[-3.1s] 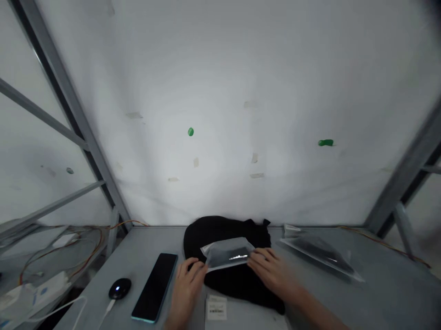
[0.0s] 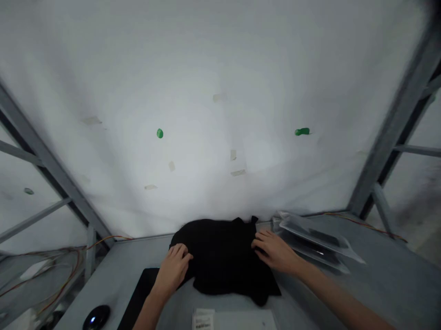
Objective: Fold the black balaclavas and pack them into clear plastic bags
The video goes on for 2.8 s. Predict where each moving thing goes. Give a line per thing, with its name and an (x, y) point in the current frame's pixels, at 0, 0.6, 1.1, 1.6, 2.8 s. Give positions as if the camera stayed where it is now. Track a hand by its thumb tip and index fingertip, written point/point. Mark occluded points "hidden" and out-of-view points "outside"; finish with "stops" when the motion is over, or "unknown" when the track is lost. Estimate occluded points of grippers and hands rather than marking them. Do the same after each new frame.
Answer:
black balaclava: (223, 258) (217, 257) (213, 257) (215, 255) (255, 247)
left hand: (185, 259)/(193, 260) (177, 257)/(176, 250) (165, 244)/(169, 251) (174, 237)/(175, 236) (260, 256)/(256, 251)
right hand: (258, 249)/(254, 251) (242, 240)/(238, 241) (245, 254)/(242, 256) (245, 260)/(241, 256) (279, 233)/(271, 231)

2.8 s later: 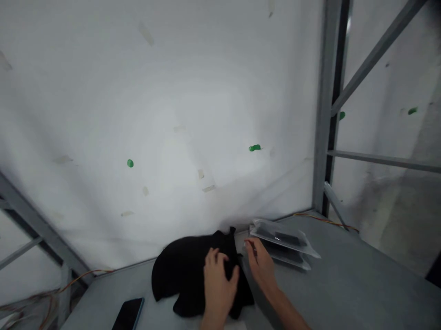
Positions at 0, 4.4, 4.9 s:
black balaclava: (226, 262) hidden (193, 288)
left hand: (232, 271)/(229, 266) (187, 311)/(203, 280) (189, 303)/(195, 297)

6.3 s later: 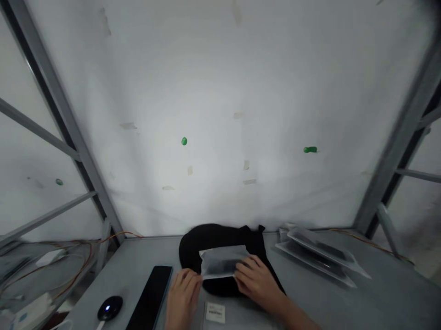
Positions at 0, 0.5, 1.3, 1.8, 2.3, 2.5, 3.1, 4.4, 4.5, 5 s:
black balaclava: (225, 264) (228, 265) (325, 235) stops
clear plastic bag with label: (225, 262) (228, 263) (327, 234) stops
black balaclava: (220, 237) (220, 237) (220, 237) (240, 262) (239, 264) (238, 263) (234, 258) (224, 258) (223, 258) (230, 256)
left hand: (200, 281)/(206, 281) (205, 283)/(211, 279) (213, 275)/(221, 273) (215, 280)/(222, 279) (214, 270)/(215, 271) (212, 263)/(215, 260) (200, 238)/(203, 235) (190, 260)/(190, 244) (188, 262)/(185, 248) (190, 250)/(188, 256)
right hand: (237, 275)/(236, 281) (248, 279)/(237, 263) (280, 293)/(268, 269) (280, 281)/(271, 275) (279, 271)/(272, 269) (272, 267)/(264, 258) (257, 242)/(251, 238) (242, 259)/(243, 243) (245, 261)/(246, 243) (255, 256)/(256, 242)

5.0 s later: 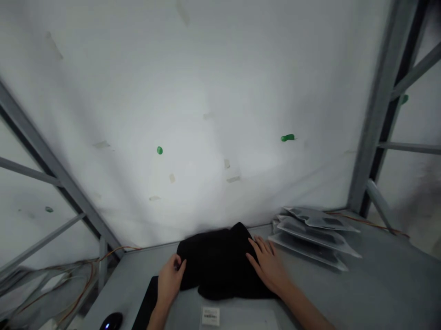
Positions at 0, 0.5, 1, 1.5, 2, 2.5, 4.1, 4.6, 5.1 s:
black balaclava: (216, 261) (238, 261) (235, 261) (240, 262) (239, 263) (249, 264) (246, 253) (251, 246) (221, 296)
clear plastic bag with label: (238, 318) (238, 318) (238, 318) (238, 318) (238, 318) (238, 318) (238, 318) (211, 235) hidden
left hand: (183, 259)/(181, 265) (232, 254)/(232, 244) (215, 267)/(202, 258) (216, 271)/(209, 264) (218, 274)/(210, 260) (248, 262)/(247, 257) unknown
right hand: (247, 255)/(248, 240) (249, 253)/(250, 240) (251, 250)/(251, 238) (266, 241)/(259, 235) (262, 246)/(257, 243) (256, 248)/(254, 241) (253, 275)/(245, 266) (260, 255)/(258, 245) (239, 301)/(232, 299)

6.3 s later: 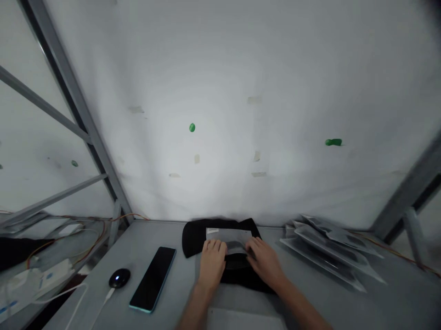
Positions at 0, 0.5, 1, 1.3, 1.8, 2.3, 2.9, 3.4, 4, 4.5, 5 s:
black balaclava: (234, 254) (232, 250) (226, 250) (226, 248) (232, 245) (221, 246) (295, 209) (329, 226) stops
clear plastic bag with label: (229, 242) (229, 241) (227, 244) (227, 244) (233, 243) (221, 245) (295, 208) (329, 225) stops
black balaclava with white logo: (220, 227) (220, 227) (220, 227) (220, 227) (220, 227) (220, 227) (220, 227) (227, 249) (227, 256) (225, 270) (221, 273)
left hand: (223, 259)/(229, 255) (216, 254)/(220, 253) (204, 264)/(212, 256) (199, 262)/(207, 259) (208, 261)/(212, 259) (198, 260)/(202, 260) (205, 282)/(212, 265) (209, 265)/(212, 265) (207, 244)/(212, 233) (193, 261)/(197, 262) unknown
right hand: (251, 255)/(246, 255) (248, 254)/(245, 255) (242, 258)/(239, 254) (234, 256)/(233, 252) (214, 261)/(214, 262) (248, 256)/(244, 258) (315, 229)/(303, 213) (269, 297)/(256, 275) (255, 246)/(245, 232) (262, 265)/(256, 264) (261, 265)/(258, 266)

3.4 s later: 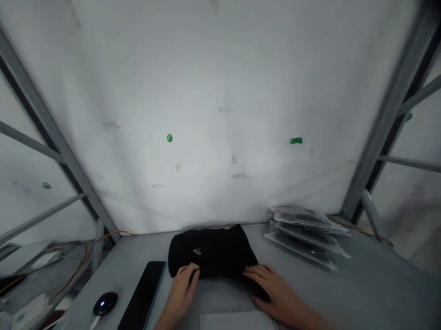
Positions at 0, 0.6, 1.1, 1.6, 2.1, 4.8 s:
black balaclava with white logo: (216, 254) (218, 261) (216, 277) (212, 279) (217, 273) (259, 249)
clear plastic bag: (238, 322) (238, 322) (238, 322) (238, 322) (238, 322) (241, 297)
left hand: (198, 273)/(202, 272) (197, 252)/(201, 240) (184, 272)/(188, 272) unknown
right hand: (258, 294)/(244, 275) (242, 247)/(233, 234) (250, 264)/(244, 265) (249, 264)/(247, 266) (251, 265)/(249, 267) (277, 265)/(263, 244)

